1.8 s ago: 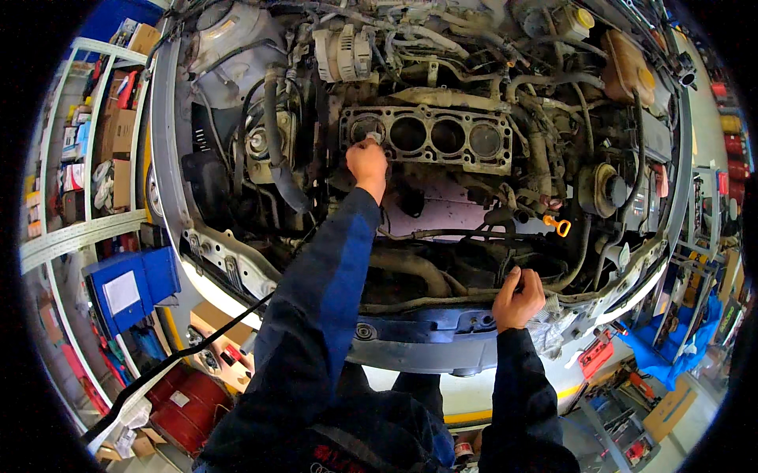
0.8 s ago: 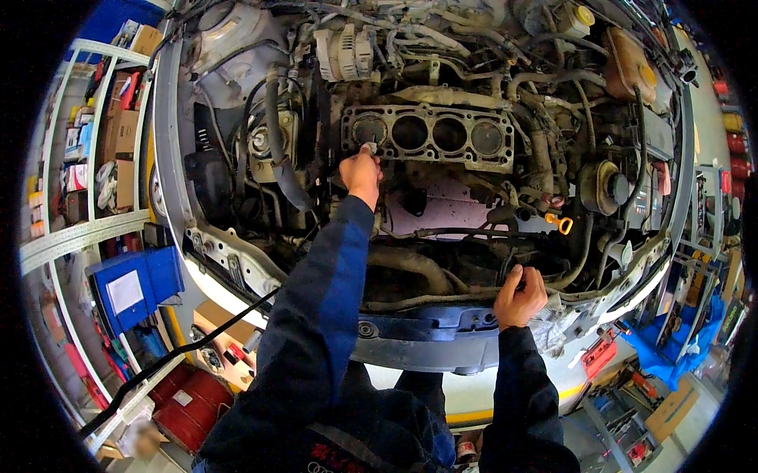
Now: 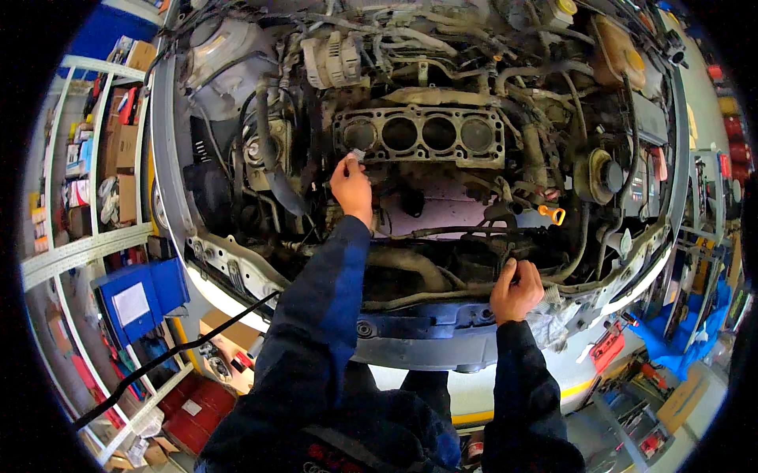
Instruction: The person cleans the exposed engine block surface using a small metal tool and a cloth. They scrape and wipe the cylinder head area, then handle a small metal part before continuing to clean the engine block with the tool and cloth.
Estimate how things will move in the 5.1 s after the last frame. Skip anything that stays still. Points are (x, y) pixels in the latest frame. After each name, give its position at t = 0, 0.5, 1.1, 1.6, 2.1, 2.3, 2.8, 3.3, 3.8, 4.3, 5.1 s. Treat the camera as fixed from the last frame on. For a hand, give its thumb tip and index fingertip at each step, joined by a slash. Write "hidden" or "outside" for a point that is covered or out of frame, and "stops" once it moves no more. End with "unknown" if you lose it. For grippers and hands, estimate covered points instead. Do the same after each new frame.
small metal scraper blade: (356, 155) (386, 158) (412, 161) (452, 127) (469, 132) (473, 137) (467, 129) (466, 134) (469, 143) (461, 134) (468, 135)
left hand: (351, 154)/(356, 154) (381, 162)/(378, 153) (407, 162)/(405, 155) (450, 131)/(446, 124) (458, 127)/(458, 123) (461, 128)/(461, 125) stops

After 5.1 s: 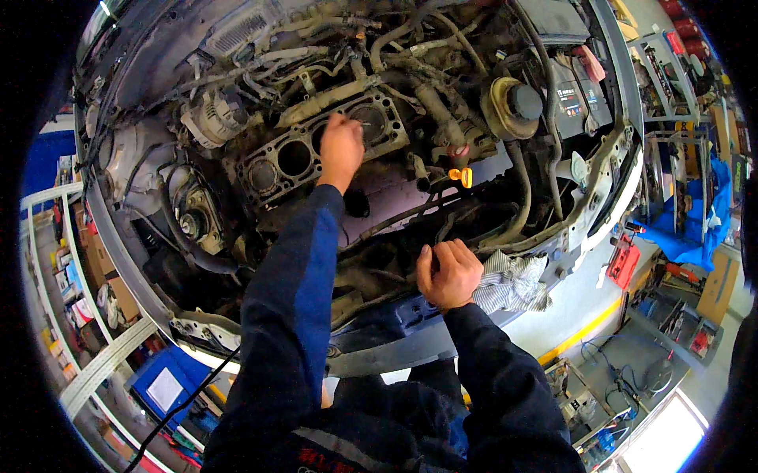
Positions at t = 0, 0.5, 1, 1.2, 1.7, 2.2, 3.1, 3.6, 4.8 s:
small metal scraper blade: (364, 125) (359, 124) (379, 126) (366, 135) (346, 170) (347, 166) (367, 158) (392, 149) (296, 191)
left hand: (354, 126)/(354, 124) (352, 124)/(350, 119) (367, 126)/(368, 121) (361, 138)/(362, 131) (340, 169)/(334, 167) (350, 160)/(343, 160) (369, 157)/(363, 155) (389, 148)/(384, 147) (292, 191)/(287, 191)

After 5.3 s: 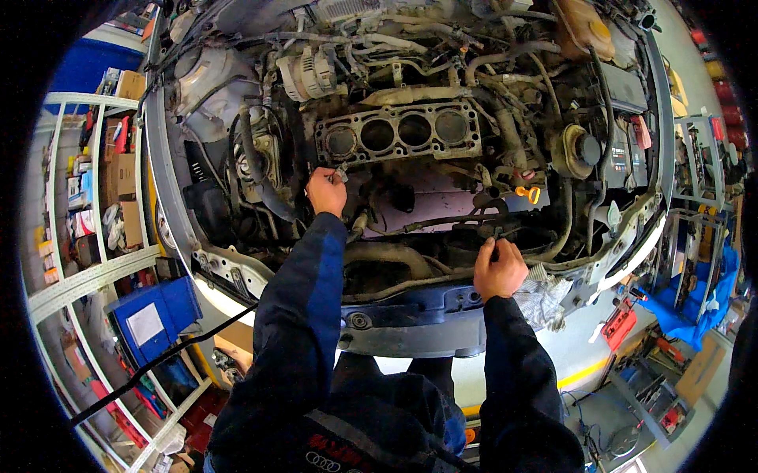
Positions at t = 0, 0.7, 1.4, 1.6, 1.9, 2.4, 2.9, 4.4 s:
small metal scraper blade: (340, 176) (342, 172) (354, 171) (358, 173) (355, 173) (363, 171) (355, 171) (361, 165)
left hand: (336, 174)/(331, 173) (342, 170)/(336, 168) (349, 170)/(343, 168) (351, 171)/(344, 169) (354, 172)/(349, 170) (358, 170)/(352, 168) (353, 168)/(348, 166) (352, 161)/(351, 158)

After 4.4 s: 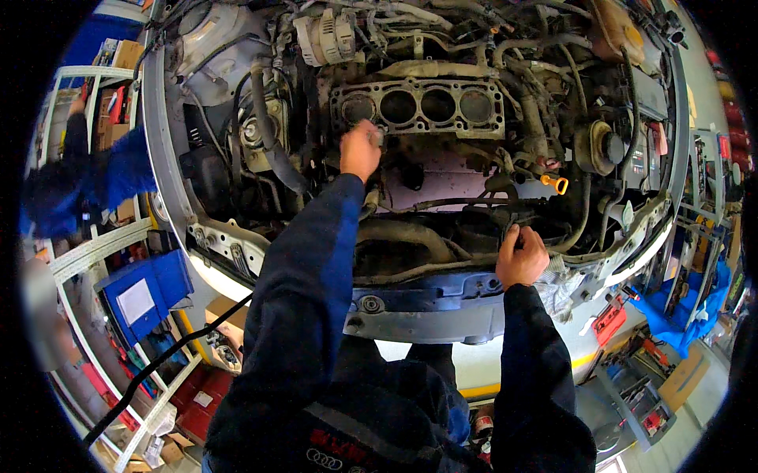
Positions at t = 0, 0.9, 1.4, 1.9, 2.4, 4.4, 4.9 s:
small metal scraper blade: (377, 137) (379, 152) (367, 127) (368, 127) (356, 118) (380, 135) (365, 96)
left hand: (368, 132)/(366, 129) (376, 148)/(373, 143) (366, 125)/(358, 124) (367, 126)/(358, 125) (355, 117)/(353, 112) (376, 131)/(372, 127) (365, 93)/(361, 91)

